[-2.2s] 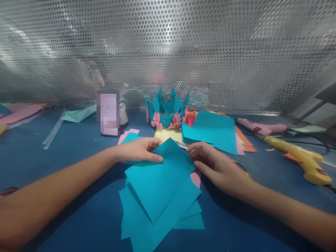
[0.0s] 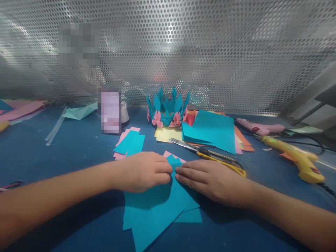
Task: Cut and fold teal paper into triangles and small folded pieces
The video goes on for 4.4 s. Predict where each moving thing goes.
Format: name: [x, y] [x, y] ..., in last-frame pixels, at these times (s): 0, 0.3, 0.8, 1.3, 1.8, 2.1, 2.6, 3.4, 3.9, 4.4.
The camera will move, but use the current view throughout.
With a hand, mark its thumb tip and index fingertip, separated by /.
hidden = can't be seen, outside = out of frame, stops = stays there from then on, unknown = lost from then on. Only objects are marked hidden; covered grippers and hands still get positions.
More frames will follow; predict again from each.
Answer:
teal paper square: [164, 185] [169, 180] [169, 180] [170, 181] [170, 181] [170, 181] [170, 180] [169, 181] [169, 180] [173, 183]
left hand: [164, 180]/[164, 185] [162, 196]/[171, 189] [157, 203]/[169, 195] [161, 199]/[171, 194] [162, 199]/[172, 195] [163, 198]/[173, 194] [161, 196]/[172, 194] [160, 193]/[171, 196] [158, 193]/[169, 195] [159, 192]/[174, 197]
right hand: [192, 184]/[176, 178] [193, 186]/[177, 180] [193, 187]/[176, 182] [193, 190]/[176, 184] [192, 189]/[177, 184] [193, 190]/[177, 184] [193, 191]/[176, 185] [190, 183]/[175, 177] [182, 177]/[170, 178] [177, 167]/[163, 165]

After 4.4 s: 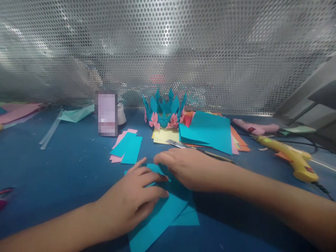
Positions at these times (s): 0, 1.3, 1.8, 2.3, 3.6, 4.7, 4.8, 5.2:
teal paper square: [168, 185] [161, 176] [161, 181] [161, 181] [143, 157] [140, 148] stops
left hand: [155, 194]/[169, 199] [149, 156]/[145, 150] [146, 153]/[148, 153] [145, 151]/[145, 155] [144, 155]/[140, 156] [143, 154]/[144, 161] [142, 153]/[140, 165] [143, 154]/[144, 161]
right hand: [173, 168]/[159, 167] [161, 160]/[173, 166] [161, 165]/[169, 172] [160, 165]/[164, 172] [156, 170]/[153, 163] [159, 156]/[172, 163] [159, 156]/[168, 155] [160, 156]/[169, 163]

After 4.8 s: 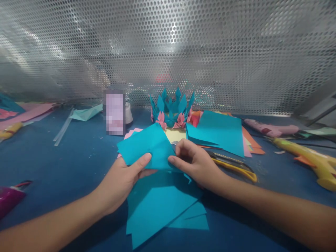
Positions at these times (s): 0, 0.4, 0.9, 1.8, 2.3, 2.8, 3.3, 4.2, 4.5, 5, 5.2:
teal paper square: [150, 148] [151, 149] [163, 173] [167, 174] [167, 175] [167, 176] [167, 187] [168, 191] [171, 192] [172, 195] [172, 196]
left hand: [151, 153]/[150, 166] [152, 155]/[153, 162] [162, 172]/[172, 153] [157, 160]/[157, 162] [159, 168]/[158, 164] [159, 166]/[156, 165] [159, 167]/[155, 162] [156, 174]/[167, 169] [155, 180]/[171, 171] [152, 185]/[172, 172] [152, 187]/[173, 172]
right hand: [169, 157]/[178, 157] [170, 157]/[178, 165] [168, 175]/[180, 179] [165, 166]/[162, 163] [165, 168]/[163, 165] [165, 167]/[164, 165] [170, 156]/[168, 162] [166, 162]/[173, 169] [171, 149]/[182, 164] [171, 150]/[179, 163] [171, 151]/[178, 163]

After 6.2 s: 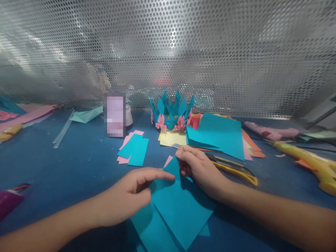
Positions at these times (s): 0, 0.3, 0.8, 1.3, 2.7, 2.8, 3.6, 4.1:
teal paper square: [174, 200] [173, 199] [178, 200] [177, 204] [167, 197] [166, 196] [160, 154] [164, 178]
left hand: [147, 196]/[173, 180] [148, 191]/[172, 167] [154, 198]/[180, 184] [153, 203]/[173, 191] [150, 177]/[161, 179] [151, 174]/[160, 177] [153, 160]/[150, 160] [150, 150]/[147, 151]
right hand: [175, 153]/[182, 165] [170, 154]/[176, 162] [173, 165]/[174, 159] [173, 175]/[177, 179] [193, 232]/[194, 210] [188, 227]/[192, 204] [186, 148]/[185, 136] [176, 215]/[167, 210]

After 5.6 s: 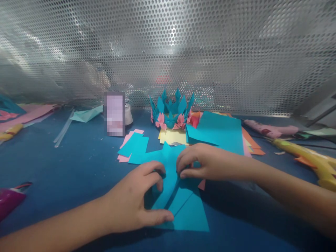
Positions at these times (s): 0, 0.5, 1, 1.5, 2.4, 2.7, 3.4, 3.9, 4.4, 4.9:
left hand: [170, 218]/[160, 197] [158, 173]/[160, 169] [163, 181]/[164, 178] [158, 177]/[164, 179] [157, 178]/[163, 180] [157, 174]/[166, 175] [156, 183]/[173, 179] [149, 184]/[162, 190] [144, 187]/[154, 198] [151, 186]/[168, 186]
right hand: [180, 176]/[180, 180] [176, 164]/[179, 165] [173, 163]/[177, 163] [173, 163]/[178, 162] [173, 163]/[178, 163] [173, 162]/[178, 162] [174, 163]/[179, 163] [173, 163]/[178, 162] [174, 163]/[178, 162] [173, 174]/[172, 167]

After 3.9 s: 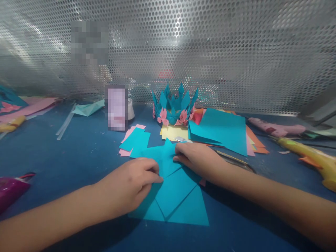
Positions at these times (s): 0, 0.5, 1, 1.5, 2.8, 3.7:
yellow and black utility knife: [221, 155] [221, 155] [221, 155] hidden [221, 155] [223, 166]
left hand: [151, 178]/[164, 184] [146, 181]/[156, 192] [153, 180]/[170, 181] [152, 182]/[169, 183] [163, 176]/[167, 177] [163, 175]/[173, 167]
right hand: [175, 158]/[181, 158] [176, 158]/[180, 157] [175, 169]/[174, 162] [191, 161]/[185, 157] [212, 157]/[210, 156] [217, 162]/[194, 162]

